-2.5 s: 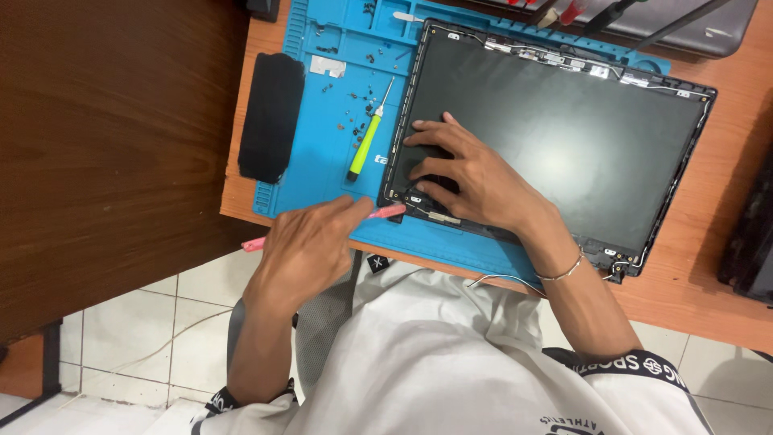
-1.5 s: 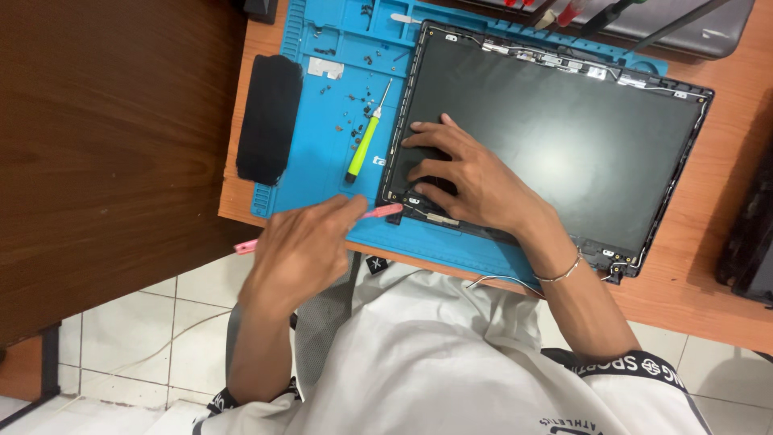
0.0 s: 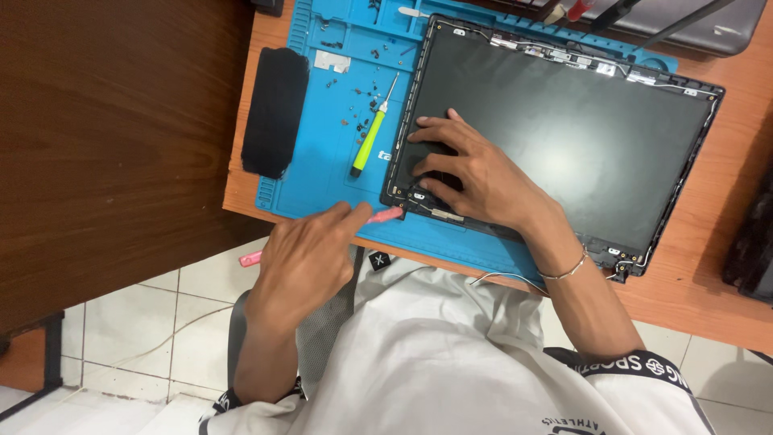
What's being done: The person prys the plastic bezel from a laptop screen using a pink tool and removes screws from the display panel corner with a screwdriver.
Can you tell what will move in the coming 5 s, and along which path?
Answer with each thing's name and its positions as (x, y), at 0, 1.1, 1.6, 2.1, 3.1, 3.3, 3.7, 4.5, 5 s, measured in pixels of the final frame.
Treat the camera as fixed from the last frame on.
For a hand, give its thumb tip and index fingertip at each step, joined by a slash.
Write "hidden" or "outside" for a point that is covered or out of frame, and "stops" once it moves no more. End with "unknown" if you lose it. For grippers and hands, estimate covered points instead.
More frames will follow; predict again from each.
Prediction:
pink toothbrush-like tool: (321, 236) (307, 232) (316, 221) (313, 232) (309, 230) (305, 232) (316, 224) (318, 235) (340, 231)
left hand: (333, 241)/(360, 215) (320, 229)/(349, 212) (323, 225)/(358, 191) (325, 230)/(346, 202) (321, 231)/(345, 199) (321, 233)/(346, 205) (323, 232)/(350, 196) (329, 235)/(354, 215) (352, 238)/(380, 205)

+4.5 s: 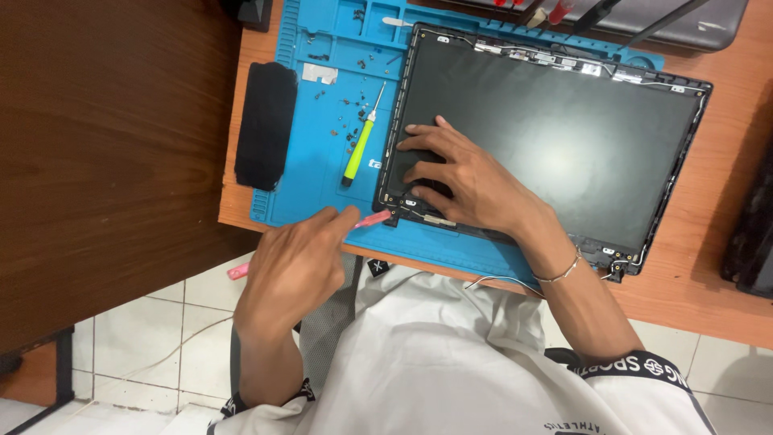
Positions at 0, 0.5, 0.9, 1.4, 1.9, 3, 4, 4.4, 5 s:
pink toothbrush-like tool: (310, 244) (332, 240) (331, 251) (335, 262) (344, 255) (344, 262) (331, 256) (338, 255) (345, 265)
left hand: (322, 244)/(346, 223) (344, 246)/(372, 212) (348, 250)/(369, 221) (346, 265)/(369, 232) (351, 260)/(367, 236) (356, 265)/(373, 232) (343, 263)/(369, 224) (347, 261)/(365, 230) (357, 267)/(378, 243)

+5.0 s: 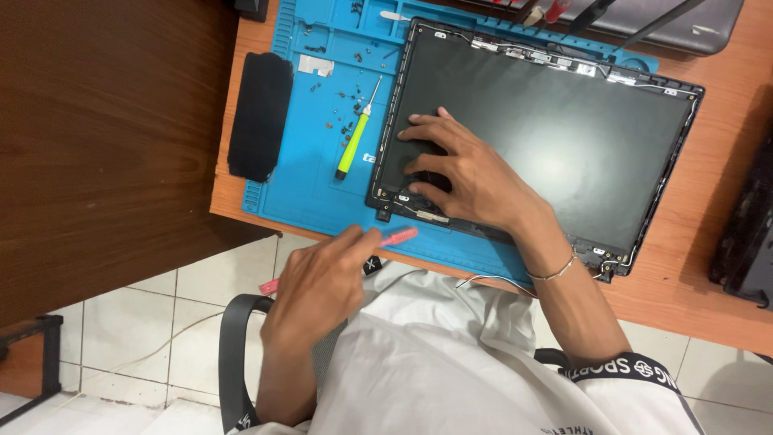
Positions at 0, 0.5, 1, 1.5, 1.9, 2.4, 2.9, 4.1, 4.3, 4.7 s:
pink toothbrush-like tool: (339, 260) (349, 259) (354, 250) (350, 250) (350, 243) (365, 242) (363, 245) (397, 260) (391, 266) (348, 261)
left hand: (351, 262)/(372, 239) (356, 261)/(374, 236) (361, 251)/(385, 231) (361, 246)/(377, 240) (364, 240)/(378, 229) (369, 243)/(384, 234) (373, 244)/(388, 241) (404, 264)/(409, 248) (398, 265)/(404, 252) (360, 249)/(359, 245)
right hand: (407, 190)/(403, 173) (408, 191)/(405, 175) (410, 190)/(405, 175) (409, 187)/(403, 174) (412, 187)/(406, 174) (419, 187)/(410, 175) (421, 187)/(414, 175) (466, 164)/(449, 152) stops

